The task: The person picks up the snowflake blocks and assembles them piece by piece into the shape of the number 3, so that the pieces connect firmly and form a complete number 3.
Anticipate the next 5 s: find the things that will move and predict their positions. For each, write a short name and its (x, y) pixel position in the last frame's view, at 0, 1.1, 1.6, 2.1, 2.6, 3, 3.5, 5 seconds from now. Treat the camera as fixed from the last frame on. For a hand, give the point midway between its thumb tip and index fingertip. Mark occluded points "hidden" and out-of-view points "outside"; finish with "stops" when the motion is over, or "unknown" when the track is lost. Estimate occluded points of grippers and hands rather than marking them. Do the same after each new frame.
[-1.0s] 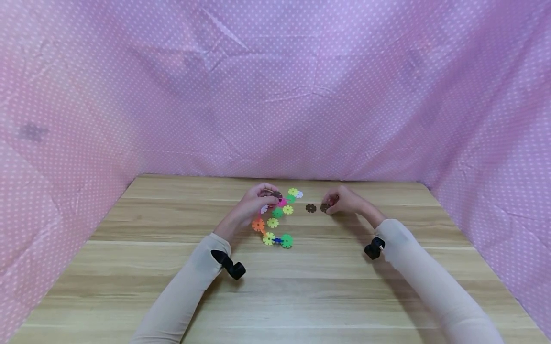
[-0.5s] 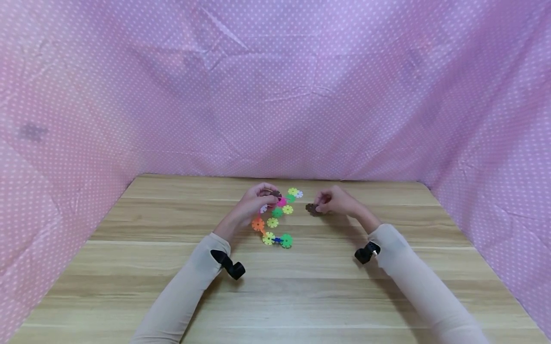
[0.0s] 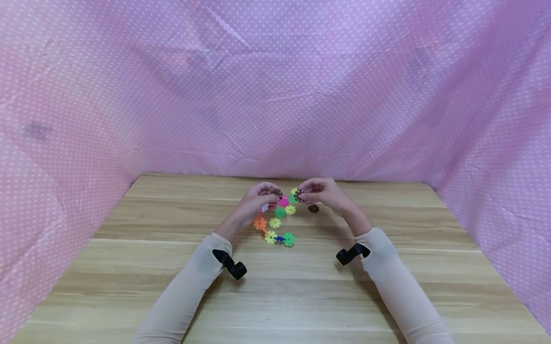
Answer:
right hand: (298, 195) (293, 195) (293, 194) (293, 194) (292, 192) (298, 195) (313, 203) (307, 201)

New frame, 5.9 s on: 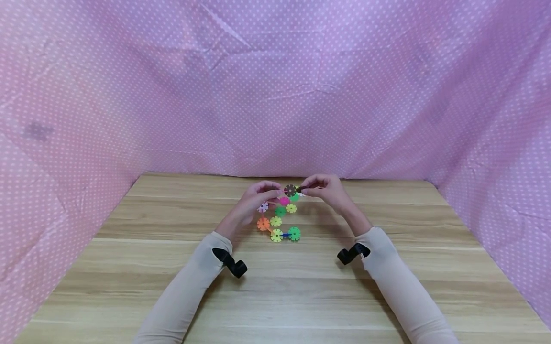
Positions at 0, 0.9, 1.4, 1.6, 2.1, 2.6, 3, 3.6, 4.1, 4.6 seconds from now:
multicolored chain of snowflake blocks: (263, 221) (264, 221) (261, 223) (261, 225) (260, 227) (261, 230) (259, 232) (255, 232) stops
brown snowflake block: (290, 190) (289, 191) (287, 193) (287, 193) (286, 194) (283, 195) (283, 196) stops
brown snowflake block: (301, 189) (300, 190) (298, 192) (298, 192) (296, 194) (293, 197) (291, 198) stops
right hand: (301, 189) (299, 190) (295, 193) (295, 193) (293, 195) (291, 196) (290, 199) (288, 199) (296, 208) (291, 210)

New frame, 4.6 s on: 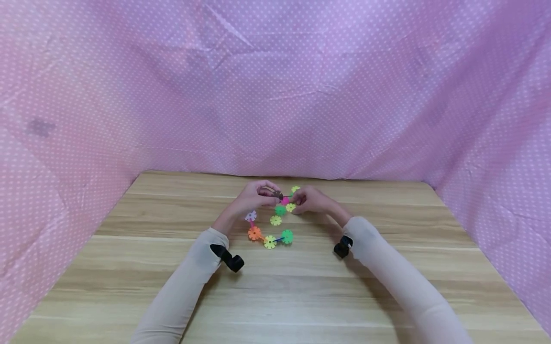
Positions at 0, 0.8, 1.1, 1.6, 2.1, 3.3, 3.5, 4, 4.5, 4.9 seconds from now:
yellow snowflake block: (291, 207) (297, 209) (296, 198) (296, 195) (296, 195) (294, 195) (293, 195) (293, 194) (290, 195) (291, 203)
right hand: (291, 209) (295, 207) (295, 196) (296, 194) (296, 193) (294, 193) (293, 193) (293, 192) (291, 193) (291, 202)

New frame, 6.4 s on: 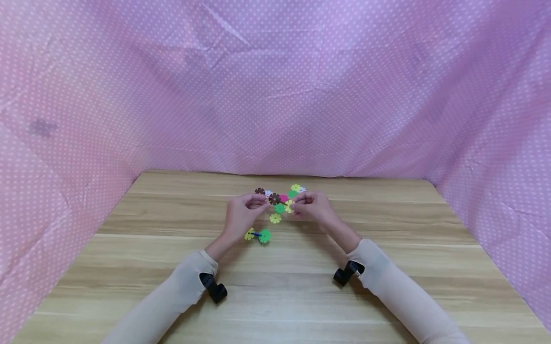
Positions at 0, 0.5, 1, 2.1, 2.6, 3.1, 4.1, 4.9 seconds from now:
multicolored chain of snowflake blocks: (248, 212) (244, 195) (242, 190) (244, 182) (246, 181) (246, 180) (250, 179) (251, 179)
brown snowflake block: (282, 203) (279, 204) (277, 209) (268, 216) stops
yellow snowflake block: (289, 206) (284, 210) (280, 216) (268, 223) stops
yellow snowflake block: (275, 218) (275, 218) (275, 218) (275, 218) (278, 218) (286, 211) (281, 200) (280, 202)
right hand: (289, 207) (284, 210) (281, 218) (275, 219) (276, 220) (285, 213) (280, 200) (278, 203)

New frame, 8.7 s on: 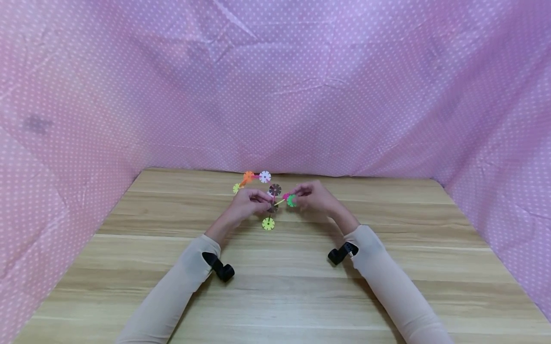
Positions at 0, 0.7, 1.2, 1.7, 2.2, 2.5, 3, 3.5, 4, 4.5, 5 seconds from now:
multicolored chain of snowflake blocks: (252, 177) (251, 176) (253, 176) (256, 176) (260, 172) (262, 171) (261, 169) (256, 168) (256, 184) (245, 214) (240, 228)
brown snowflake block: (271, 206) (271, 206) (273, 206) (275, 207) (275, 207) (273, 207) (275, 204) (274, 201) (281, 208) (282, 224) (281, 229)
brown snowflake block: (269, 215) (270, 215) (271, 215) (273, 216) (271, 215) (269, 214) (270, 213) (271, 209) (281, 218) (287, 232) (288, 236)
yellow snowflake block: (269, 224) (269, 222) (269, 223) (271, 225) (267, 222) (266, 222) (267, 220) (269, 217) (282, 226) (292, 239) (295, 243)
yellow snowflake block: (280, 202) (280, 201) (281, 201) (282, 202) (283, 203) (282, 204) (283, 201) (281, 197) (286, 203) (285, 215) (282, 220)
green snowflake block: (292, 201) (290, 196) (290, 197) (291, 199) (291, 199) (289, 201) (290, 198) (289, 193) (291, 195) (287, 206) (282, 210)
left hand: (268, 205) (268, 204) (269, 204) (271, 205) (271, 204) (271, 204) (272, 202) (270, 198) (273, 207) (267, 193) (277, 208)

